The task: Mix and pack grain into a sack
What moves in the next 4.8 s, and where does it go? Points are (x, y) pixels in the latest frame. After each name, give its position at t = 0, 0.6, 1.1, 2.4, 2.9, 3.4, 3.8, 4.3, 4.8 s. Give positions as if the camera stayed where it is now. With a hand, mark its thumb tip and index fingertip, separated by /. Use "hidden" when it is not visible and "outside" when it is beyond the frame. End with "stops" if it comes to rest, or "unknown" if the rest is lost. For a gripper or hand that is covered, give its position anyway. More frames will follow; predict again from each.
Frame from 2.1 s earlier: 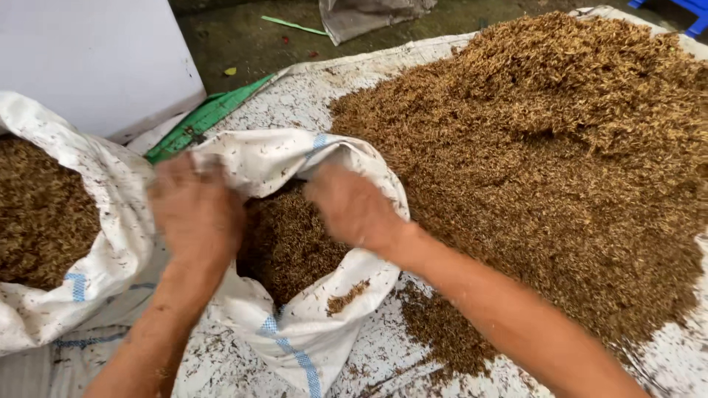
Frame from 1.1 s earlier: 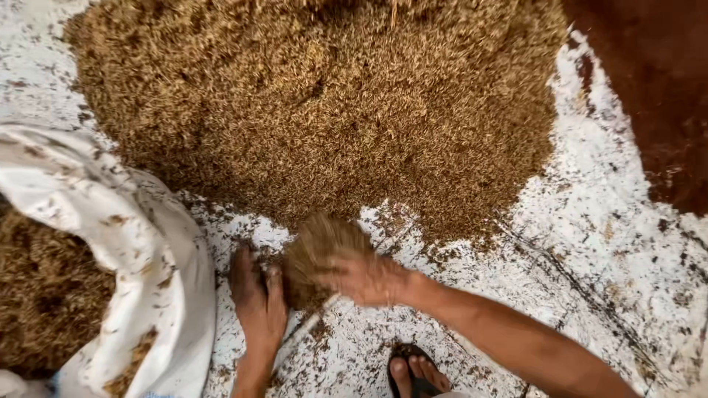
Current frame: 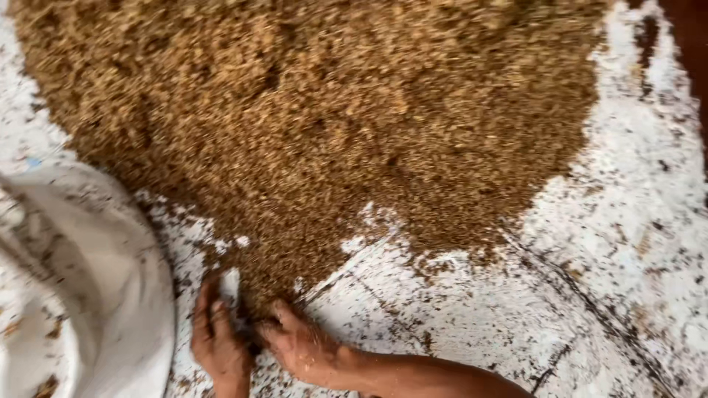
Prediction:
pile of brown grain husks: (310, 122) (363, 88) (297, 59) (142, 45) (209, 33) (240, 54) (167, 59) (229, 70) (229, 53)
left hand: (219, 303)/(209, 282) (309, 258)/(243, 243) (223, 214)/(191, 229) (237, 163)/(231, 160) (230, 142)/(208, 171) (257, 159)/(226, 143) (208, 218)/(192, 184) (256, 186)/(231, 183) (219, 148)/(218, 178)
right hand: (311, 341)/(280, 320) (445, 210)/(460, 198) (358, 192)/(375, 158) (230, 217)/(310, 180) (333, 205)/(358, 189) (386, 218)/(366, 170) (275, 276)/(343, 176) (295, 221)/(336, 158) (325, 176)/(362, 183)

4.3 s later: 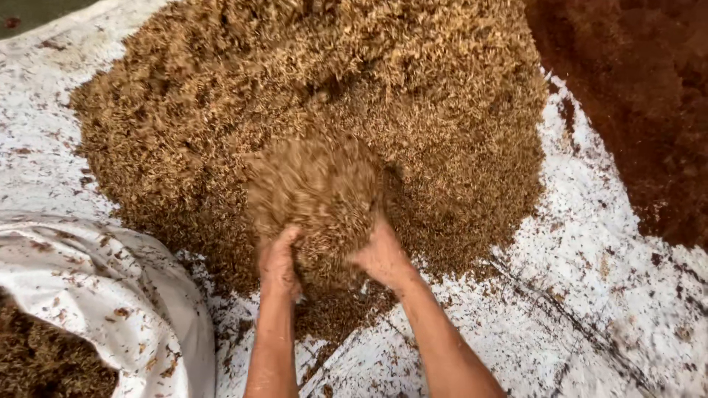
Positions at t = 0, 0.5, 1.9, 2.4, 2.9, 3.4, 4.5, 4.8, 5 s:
pile of brown grain husks: (321, 138) (319, 128) (309, 129) (311, 129) (305, 147) (303, 146) (310, 138) (314, 137) (318, 135)
left hand: (308, 226)/(274, 228) (278, 196)/(259, 225) (242, 199)/(218, 230) (300, 197)/(264, 180) (288, 307)/(255, 286) (289, 317)/(246, 294) (313, 304)/(257, 306) (313, 276)/(280, 284) (303, 227)/(258, 250)
right hand: (341, 254)/(366, 202) (367, 215)/(386, 222) (377, 241)/(406, 199) (350, 227)/(375, 177) (374, 306)/(384, 287) (413, 273)/(413, 267) (391, 240)/(395, 228) (374, 274)/(364, 262) (392, 215)/(379, 202)

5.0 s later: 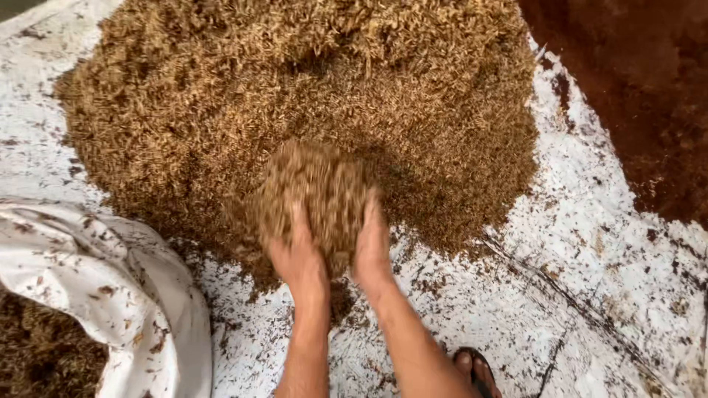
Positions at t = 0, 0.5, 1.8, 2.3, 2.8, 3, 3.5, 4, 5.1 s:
pile of brown grain husks: (304, 122) (304, 129) (304, 129) (309, 125) (314, 130) (310, 128) (310, 110) (274, 147) (273, 107)
left hand: (292, 213)/(250, 239) (297, 219)/(253, 235) (246, 216)/(222, 235) (295, 175)/(244, 186) (289, 257)/(239, 231) (261, 241)/(221, 229) (313, 209)/(281, 206) outside (281, 176)/(259, 191)
right hand: (381, 198)/(370, 188) (334, 228)/(349, 230) (374, 206)/(374, 207) (340, 171)/(367, 157) (324, 254)/(350, 212) (347, 233)/(381, 211) (315, 214)/(348, 206) outside (290, 209)/(325, 198)

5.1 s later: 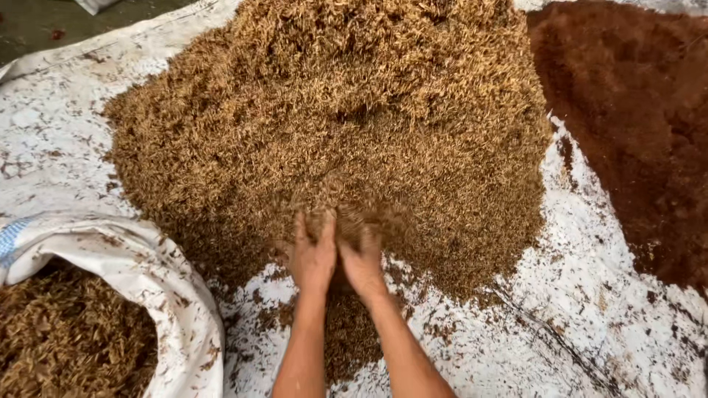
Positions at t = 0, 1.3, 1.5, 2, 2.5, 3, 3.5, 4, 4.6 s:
pile of brown grain husks: (337, 149) (365, 148) (353, 149) (333, 185) (333, 185) (344, 188) (310, 191) stops
left hand: (328, 210)/(297, 220) (331, 241)/(314, 252) (330, 230)/(315, 226) outside (13, 376)/outside (315, 326)/(287, 296) (327, 321)/(312, 291) (300, 321)/(290, 302) outside
right hand: (329, 241)/(357, 233) (337, 260)/(358, 257) (323, 237)/(332, 225) outside outside/(6, 371) (412, 285)/(398, 265) (342, 319)/(338, 292) (334, 304)/(321, 275) outside

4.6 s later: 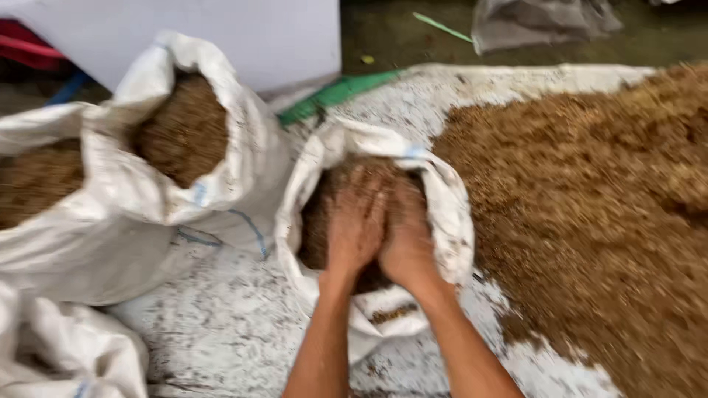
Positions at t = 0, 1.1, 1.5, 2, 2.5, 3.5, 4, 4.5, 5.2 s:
pile of brown grain husks: (597, 216) outside (682, 197) (661, 215) (674, 222) (692, 229) (661, 222) (692, 235) (641, 230)
left hand: (376, 192)/(371, 177) (525, 194)/(482, 176) (543, 239)/(510, 233) (480, 194)/(456, 189) (525, 247)/(495, 233) (534, 246)/(507, 240) (609, 257)/(543, 257) (633, 283)/(570, 241) (546, 309)/(541, 283)
right hand: (379, 217)/(382, 179) outside (564, 258)/(574, 234) (525, 239)/(540, 212) (615, 330)/(629, 313) (628, 355)/(665, 352) (640, 300)/(614, 317) (606, 320)/(645, 316) (549, 355)/(559, 308)

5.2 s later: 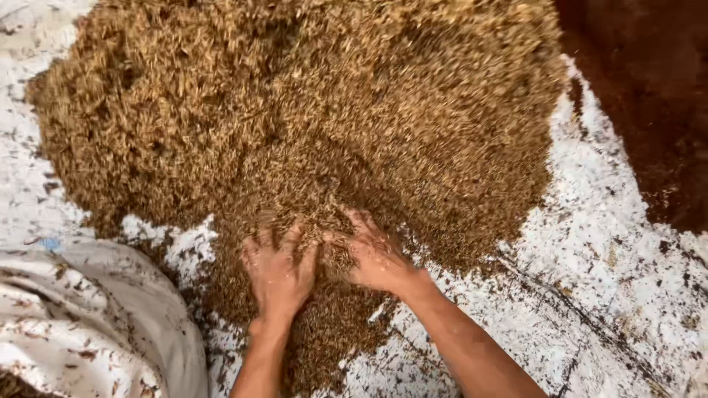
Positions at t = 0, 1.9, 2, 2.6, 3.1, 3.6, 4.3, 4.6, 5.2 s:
pile of brown grain husks: (304, 127) (323, 138) (322, 140) (329, 157) (342, 167) (344, 171) (310, 174) (314, 178) (319, 168)
left hand: (315, 246)/(297, 224) (250, 274)/(215, 243) (258, 301)/(223, 268) (241, 279)/(203, 275) (232, 303)/(205, 283) (175, 306)/(185, 276) (268, 328)/(234, 311) (274, 320)/(247, 301) (278, 318)/(237, 305)
right hand: (347, 279)/(323, 235) (397, 234)/(383, 197) (405, 253)/(393, 217) (347, 280)/(350, 263) outside/(278, 381) outside (412, 293)/(412, 279) outside/(348, 351) (376, 255)/(399, 214)

